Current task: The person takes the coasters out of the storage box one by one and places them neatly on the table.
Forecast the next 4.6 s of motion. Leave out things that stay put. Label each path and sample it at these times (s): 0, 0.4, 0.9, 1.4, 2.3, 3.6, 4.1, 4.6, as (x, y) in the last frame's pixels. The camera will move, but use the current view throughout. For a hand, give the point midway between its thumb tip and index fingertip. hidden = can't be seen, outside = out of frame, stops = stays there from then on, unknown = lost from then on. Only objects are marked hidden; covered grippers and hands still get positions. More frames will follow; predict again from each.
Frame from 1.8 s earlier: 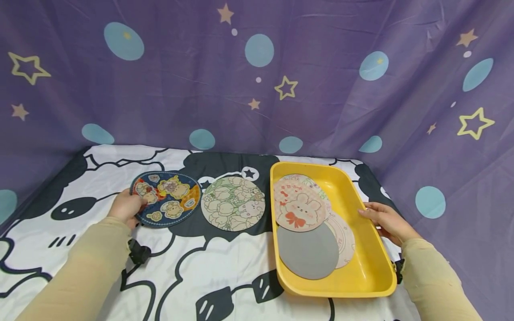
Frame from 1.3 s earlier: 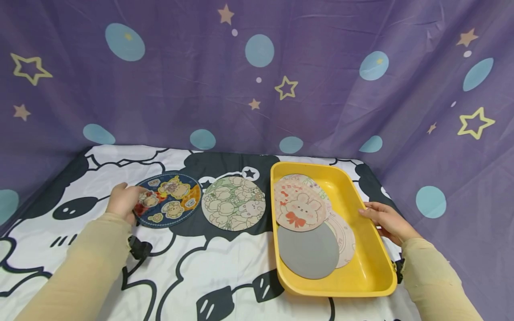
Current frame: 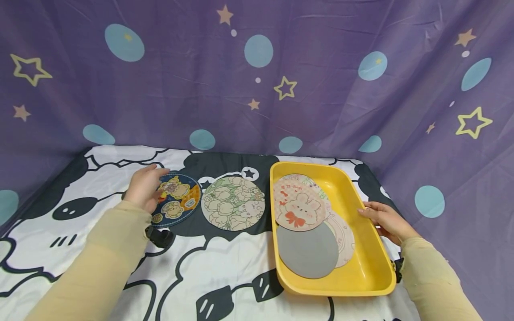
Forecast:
left hand: (154, 165) (167, 160) (187, 156) (208, 156) (241, 160) (289, 182) (289, 188) (287, 193)

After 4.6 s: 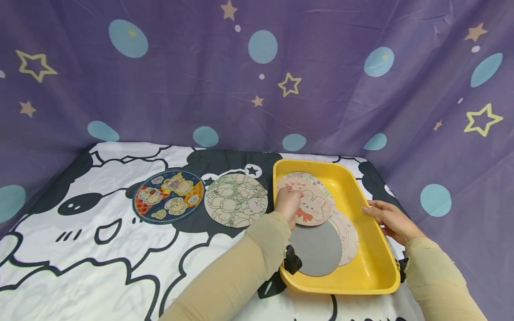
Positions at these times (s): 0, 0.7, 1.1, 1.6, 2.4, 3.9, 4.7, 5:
pink bunny coaster with red bow: (305, 202) (308, 198) (309, 197) (311, 194) (312, 203) (285, 213) stops
left hand: (290, 190) (287, 191) (287, 188) (294, 184) (295, 191) (260, 186) (261, 206) (260, 209)

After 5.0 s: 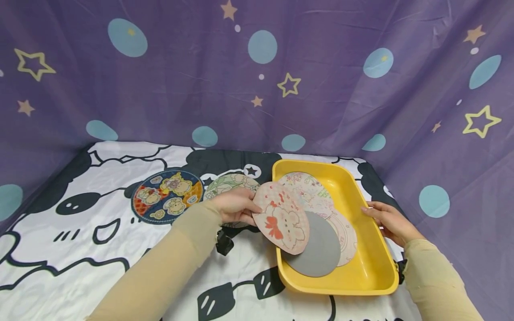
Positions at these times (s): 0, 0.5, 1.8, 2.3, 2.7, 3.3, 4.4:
pink bunny coaster with red bow: (281, 217) (274, 213) (260, 206) (251, 200) (240, 194) (199, 175) (148, 172)
left hand: (259, 209) (254, 205) (232, 205) (222, 202) (211, 201) (175, 186) (130, 186)

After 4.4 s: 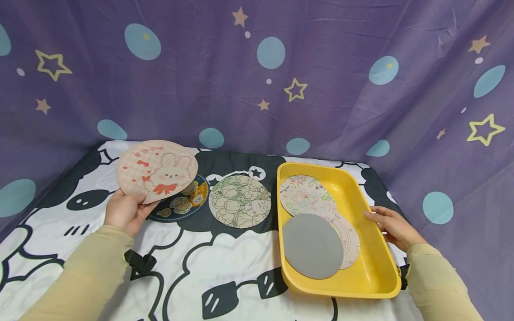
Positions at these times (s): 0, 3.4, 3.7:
pink bunny coaster with red bow: (157, 171) hidden (108, 183)

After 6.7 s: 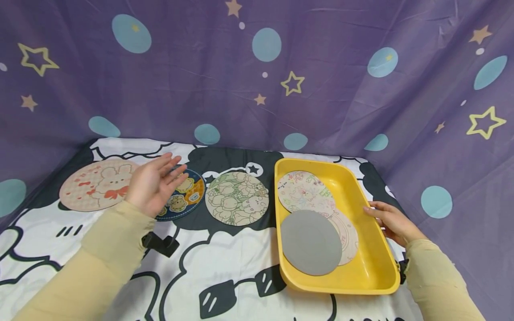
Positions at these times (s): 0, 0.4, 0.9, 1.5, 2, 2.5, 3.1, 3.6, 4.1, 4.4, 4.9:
left hand: (163, 152) (177, 149) (193, 149) (216, 147) (236, 149) (259, 158) (280, 164) (289, 174) (304, 178) (312, 180) (315, 184)

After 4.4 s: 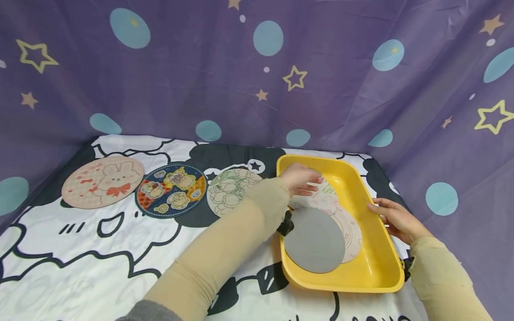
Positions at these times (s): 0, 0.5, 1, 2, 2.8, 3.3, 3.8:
left hand: (315, 177) (317, 181) (310, 189) (312, 208) (311, 215) stops

